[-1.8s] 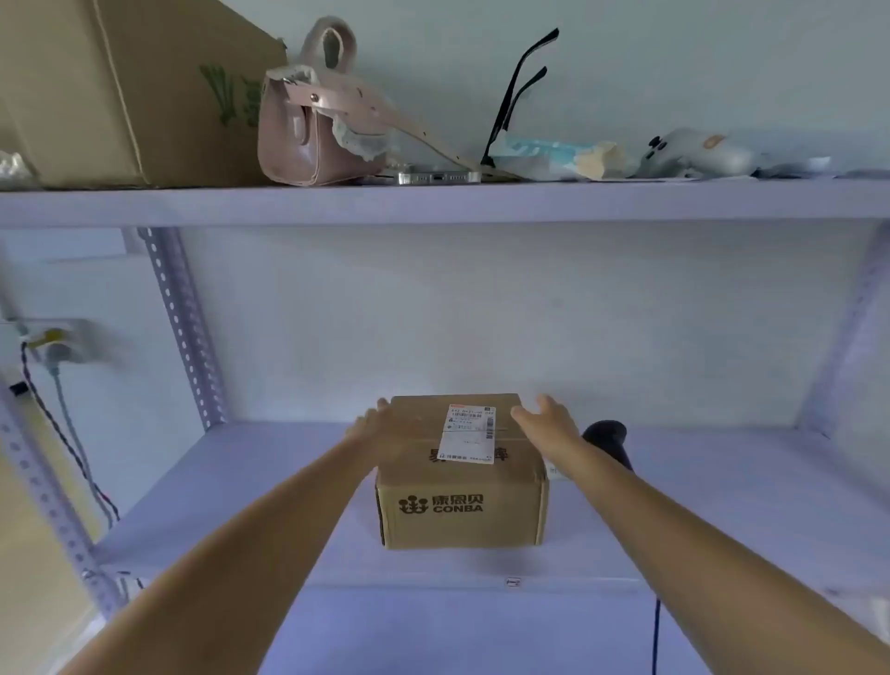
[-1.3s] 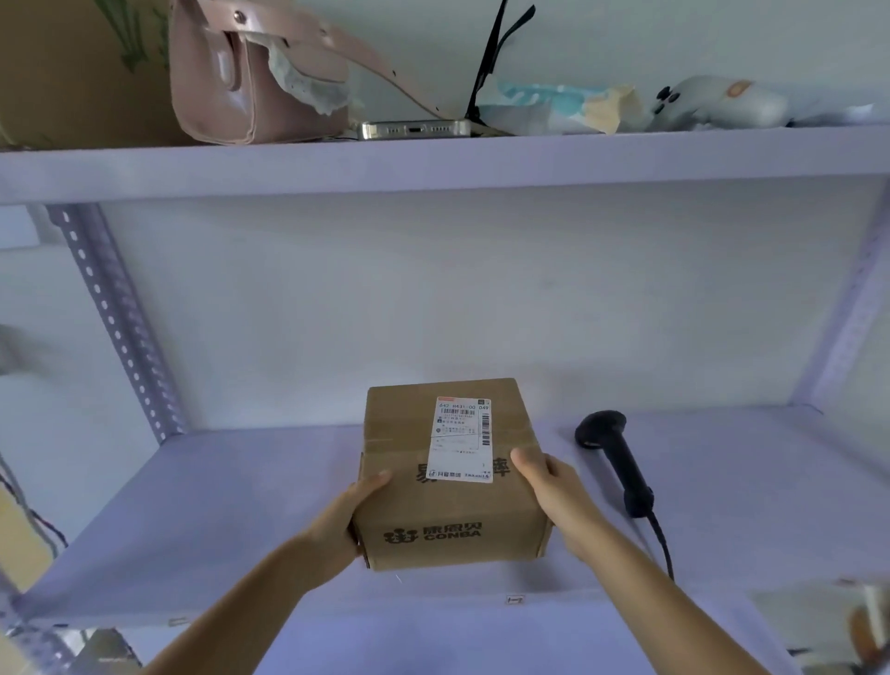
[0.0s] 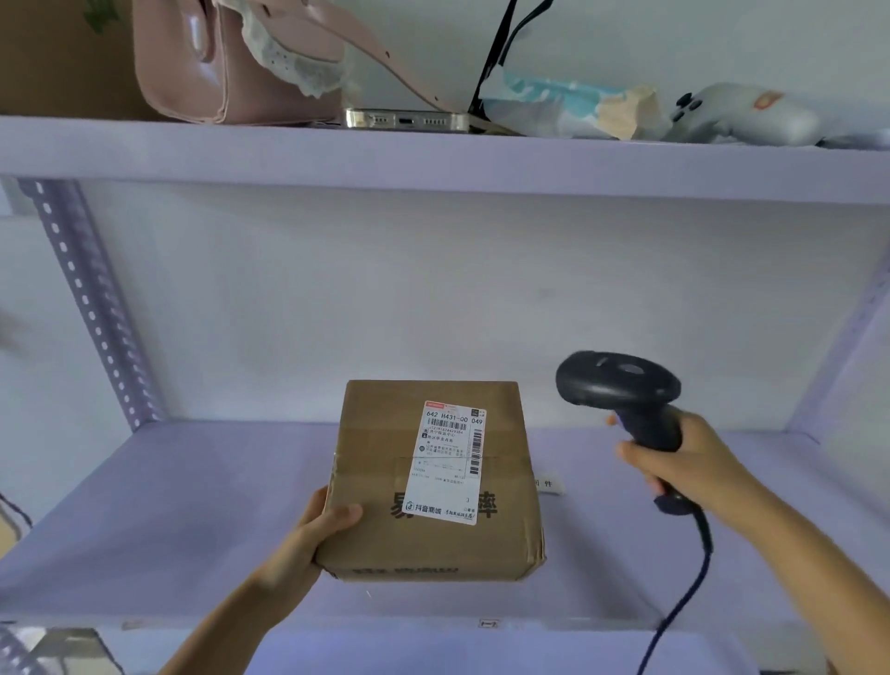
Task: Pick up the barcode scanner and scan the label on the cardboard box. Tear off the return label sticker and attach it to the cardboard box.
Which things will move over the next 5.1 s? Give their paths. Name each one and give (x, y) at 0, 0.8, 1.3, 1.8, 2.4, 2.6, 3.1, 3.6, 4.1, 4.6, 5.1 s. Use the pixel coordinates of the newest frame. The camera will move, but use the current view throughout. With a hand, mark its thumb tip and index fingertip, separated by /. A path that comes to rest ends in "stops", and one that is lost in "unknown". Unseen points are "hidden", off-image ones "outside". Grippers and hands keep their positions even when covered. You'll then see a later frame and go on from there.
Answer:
black barcode scanner: (640, 411) (553, 449) (549, 451) (616, 426) (608, 475) (608, 473) (601, 468) stops
left hand: (358, 512)/(366, 480) (357, 511)/(369, 477) (358, 511)/(366, 479) (360, 512)/(369, 477) (360, 513)/(367, 477) (359, 512)/(366, 475) (360, 505)/(369, 477) (364, 485)/(388, 480) (316, 472)/(341, 487) (292, 535)/(304, 518) (290, 536)/(306, 523)
right hand: (621, 453)/(610, 432) (589, 476)/(576, 474) (585, 477)/(562, 474) (604, 441)/(618, 432) (606, 486)/(615, 479) (606, 487)/(615, 481) (587, 462)/(635, 444) (498, 469)/(489, 446) (563, 437)/(552, 431) (541, 482)/(533, 484) (557, 481)/(545, 479)

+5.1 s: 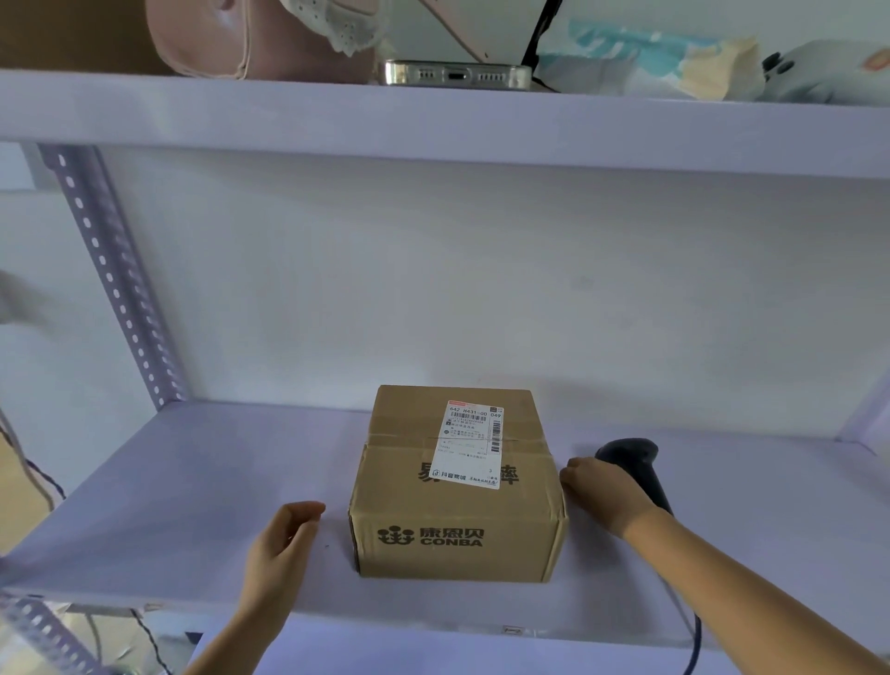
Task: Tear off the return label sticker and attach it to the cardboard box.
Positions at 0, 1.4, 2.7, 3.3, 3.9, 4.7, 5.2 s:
white return label sticker: hidden hidden (496, 479) (494, 490) (500, 493) stops
left hand: (310, 525)/(326, 513) (310, 528)/(325, 519) (479, 509)/(475, 543) (459, 516)/(464, 531) (457, 518)/(470, 533) (458, 520)/(469, 545) (471, 510)/(487, 530)
right hand: (587, 482)/(573, 479) (595, 481)/(576, 477) (484, 487)/(472, 479) (485, 489)/(473, 486) (488, 493)/(487, 489) (498, 494)/(485, 491) (500, 494)/(488, 493)

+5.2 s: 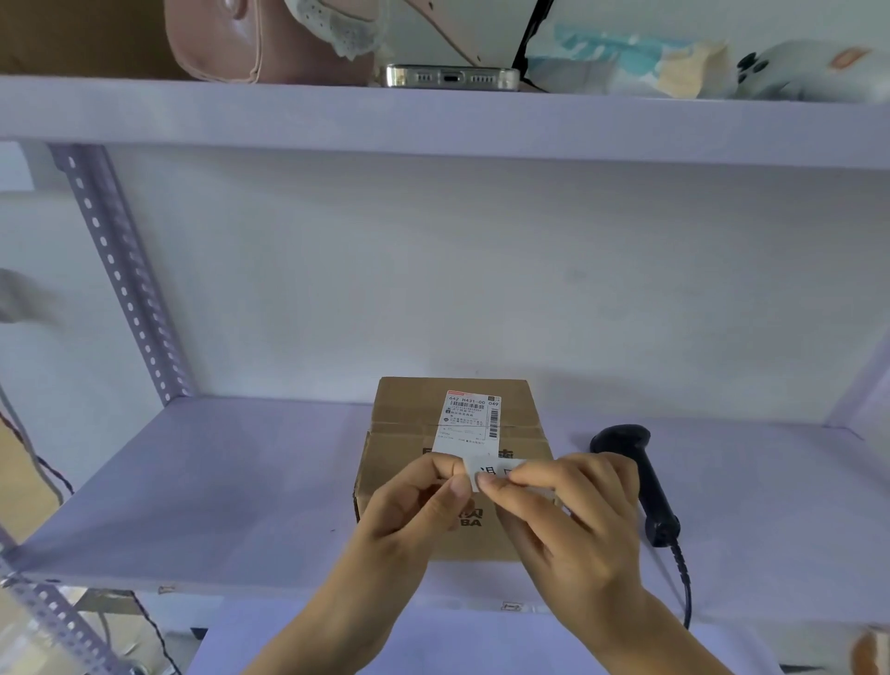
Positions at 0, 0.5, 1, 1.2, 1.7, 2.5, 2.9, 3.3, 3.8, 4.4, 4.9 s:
white return label sticker: (501, 470) (482, 469) (481, 440) (499, 440) (489, 452) (481, 436) (472, 431) (464, 365) (461, 378) stops
white sticker backing paper: hidden hidden (399, 469) (288, 501) (307, 532) stops
left hand: (469, 479)/(484, 500) (465, 473)/(479, 487) (347, 484)/(353, 497) (274, 501)/(281, 508) (267, 479)/(275, 482) (451, 452)/(466, 479) (443, 436)/(440, 459) (446, 366)/(431, 384) (436, 384)/(427, 388) (425, 372)/(415, 378) (451, 398)/(455, 377)
right hand: (497, 468)/(486, 467) (471, 479)/(467, 482) (525, 423)/(519, 447) (533, 429)/(525, 450) (528, 439)/(521, 464) (477, 474)/(468, 456) (510, 418)/(510, 443) (490, 354)/(497, 379) (485, 368)/(495, 385) (491, 366)/(495, 361) (468, 397)/(465, 390)

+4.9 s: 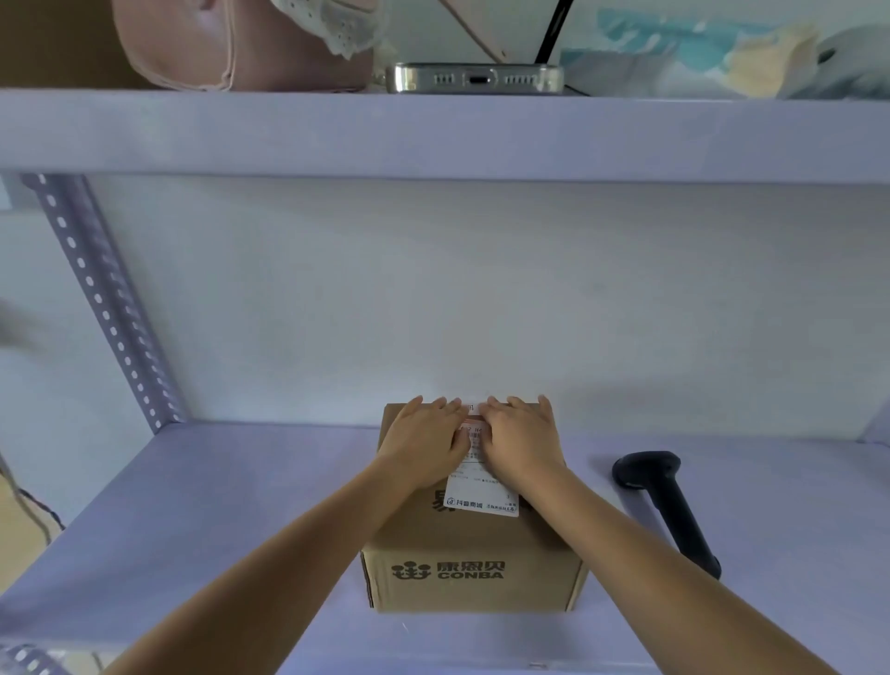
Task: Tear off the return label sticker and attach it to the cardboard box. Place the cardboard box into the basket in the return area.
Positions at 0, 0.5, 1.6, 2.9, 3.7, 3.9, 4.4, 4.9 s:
brown cardboard box: (471, 509) (471, 509) (464, 510) outside hidden hidden outside outside
white return label sticker: (473, 409) (470, 410) (465, 401) outside hidden hidden outside outside
left hand: (463, 427)/(466, 401) (415, 431)/(383, 392) (419, 657)/(330, 511) outside unknown
right hand: (482, 425)/(477, 415) (525, 433)/(564, 374) (506, 644)/(575, 494) unknown

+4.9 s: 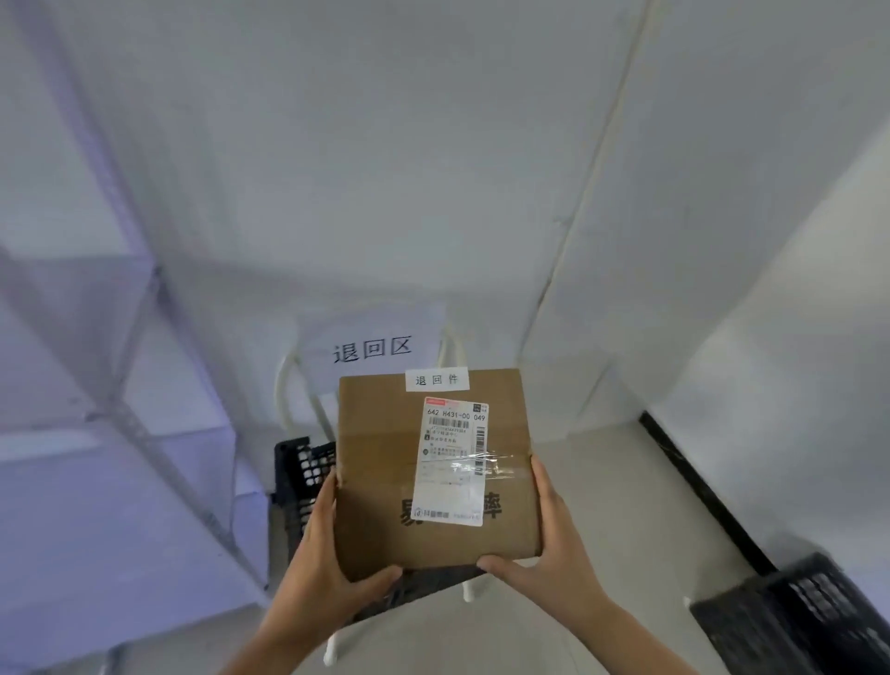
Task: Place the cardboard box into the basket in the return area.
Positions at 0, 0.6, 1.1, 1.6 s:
brown cardboard box: (437, 470) (409, 484) (405, 497) (399, 503)
white return label sticker: (437, 379) (405, 429) (400, 448) (394, 454)
left hand: (405, 577)/(330, 464) (396, 545)/(349, 488) (395, 547)/(346, 503) (390, 551)/(342, 510)
right hand: (476, 564)/(534, 452) (435, 538)/(466, 454) (430, 541)/(452, 463) (425, 543)/(441, 473)

